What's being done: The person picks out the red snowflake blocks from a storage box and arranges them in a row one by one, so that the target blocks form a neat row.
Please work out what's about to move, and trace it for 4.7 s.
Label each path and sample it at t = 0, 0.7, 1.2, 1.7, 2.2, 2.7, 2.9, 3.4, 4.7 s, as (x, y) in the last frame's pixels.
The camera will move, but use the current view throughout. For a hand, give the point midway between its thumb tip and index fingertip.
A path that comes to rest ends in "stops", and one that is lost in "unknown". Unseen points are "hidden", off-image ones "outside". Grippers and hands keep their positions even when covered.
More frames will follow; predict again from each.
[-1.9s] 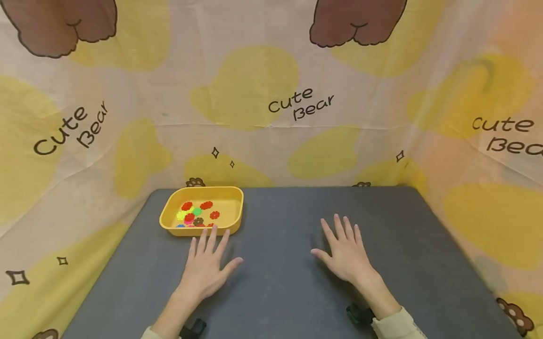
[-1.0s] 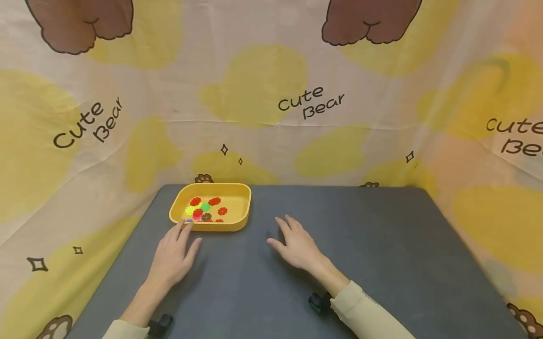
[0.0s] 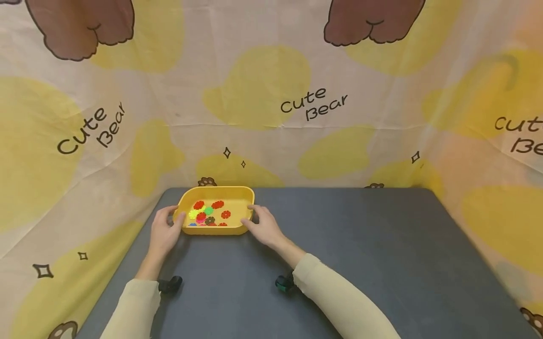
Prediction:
yellow plastic storage box: (215, 210) (216, 212) (227, 213) (243, 212) (266, 222) (280, 227) (283, 230) (280, 234) (276, 235)
red snowflake block: (226, 215) (227, 216) (238, 218) (254, 216) (273, 225) (287, 230) (289, 234) (287, 237) (284, 238)
red snowflake block: (223, 225) (224, 226) (234, 229) (251, 229) (273, 239) (286, 244) (289, 248) (287, 251) (283, 252)
red snowflake block: hidden hidden hidden (240, 230) (261, 239) (275, 244) (277, 248) (274, 252) (271, 253)
red snowflake block: (201, 217) (201, 218) (212, 219) (226, 219) (247, 227) (259, 232) (262, 236) (260, 239) (256, 240)
left hand: (177, 211) (182, 216) (191, 216) (208, 218) (231, 227) (244, 231) (246, 234) (244, 235) (242, 232)
right hand: (242, 213) (242, 215) (256, 218) (275, 218) (299, 229) (314, 236) (316, 239) (318, 237) (281, 224)

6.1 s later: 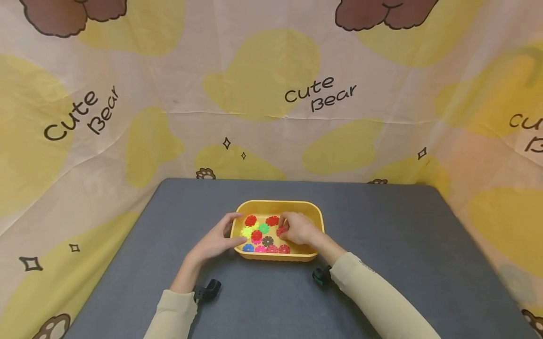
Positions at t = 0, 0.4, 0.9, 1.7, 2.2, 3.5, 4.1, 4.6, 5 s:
red snowflake block: (283, 230) (283, 223) (289, 221) (330, 209) (335, 216) stops
right hand: (277, 234) (277, 226) (283, 225) (324, 211) (329, 217) (316, 208) (286, 226) (275, 241) (274, 249)

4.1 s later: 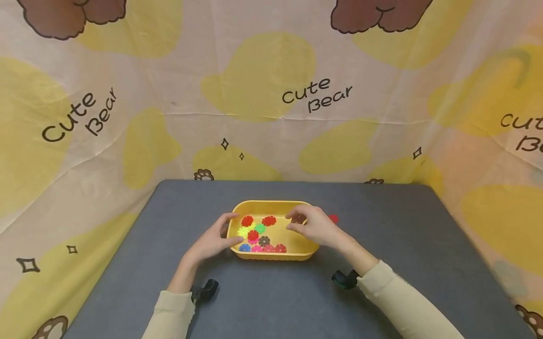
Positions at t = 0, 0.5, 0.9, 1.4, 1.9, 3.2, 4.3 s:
red snowflake block: (280, 249) (280, 249) (280, 247) (279, 246) (279, 241) (303, 223) (345, 215)
right hand: (284, 225) (273, 241) (272, 248) (273, 248) (273, 247) (297, 227) (338, 217)

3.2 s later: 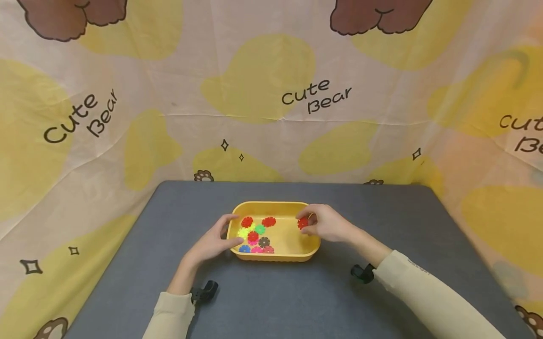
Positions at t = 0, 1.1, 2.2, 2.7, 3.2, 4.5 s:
red snowflake block: (303, 223) (344, 216) (343, 220) stops
right hand: (296, 228) (338, 217) (336, 211) (308, 215) (279, 230) (261, 249)

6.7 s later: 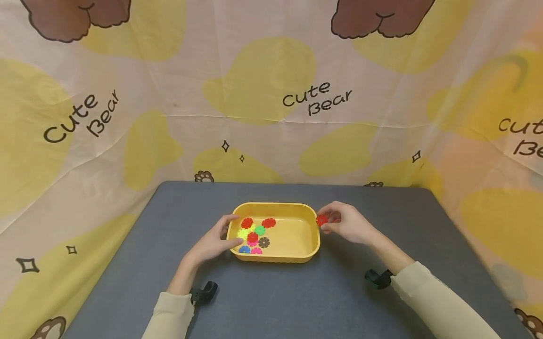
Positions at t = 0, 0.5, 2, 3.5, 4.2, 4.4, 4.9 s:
red snowflake block: (322, 219) (349, 208) (355, 223) stops
right hand: (317, 222) (345, 210) (349, 220) (304, 216) (271, 220) (262, 223) (251, 230)

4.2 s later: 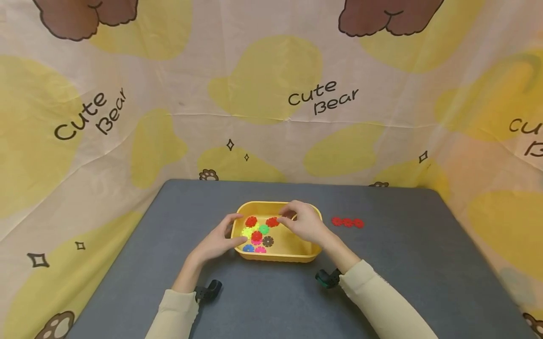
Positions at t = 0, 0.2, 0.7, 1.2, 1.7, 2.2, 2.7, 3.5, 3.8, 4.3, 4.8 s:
red snowflake block: (256, 235) (256, 235) (256, 235) (256, 236) (257, 233) (259, 231) (262, 232) (285, 223) (299, 220) (331, 217) (357, 215)
right hand: (275, 219) (267, 222) (256, 228) (249, 235) (250, 237) (251, 237) (255, 237) (280, 227) (293, 224) (325, 219) (351, 215)

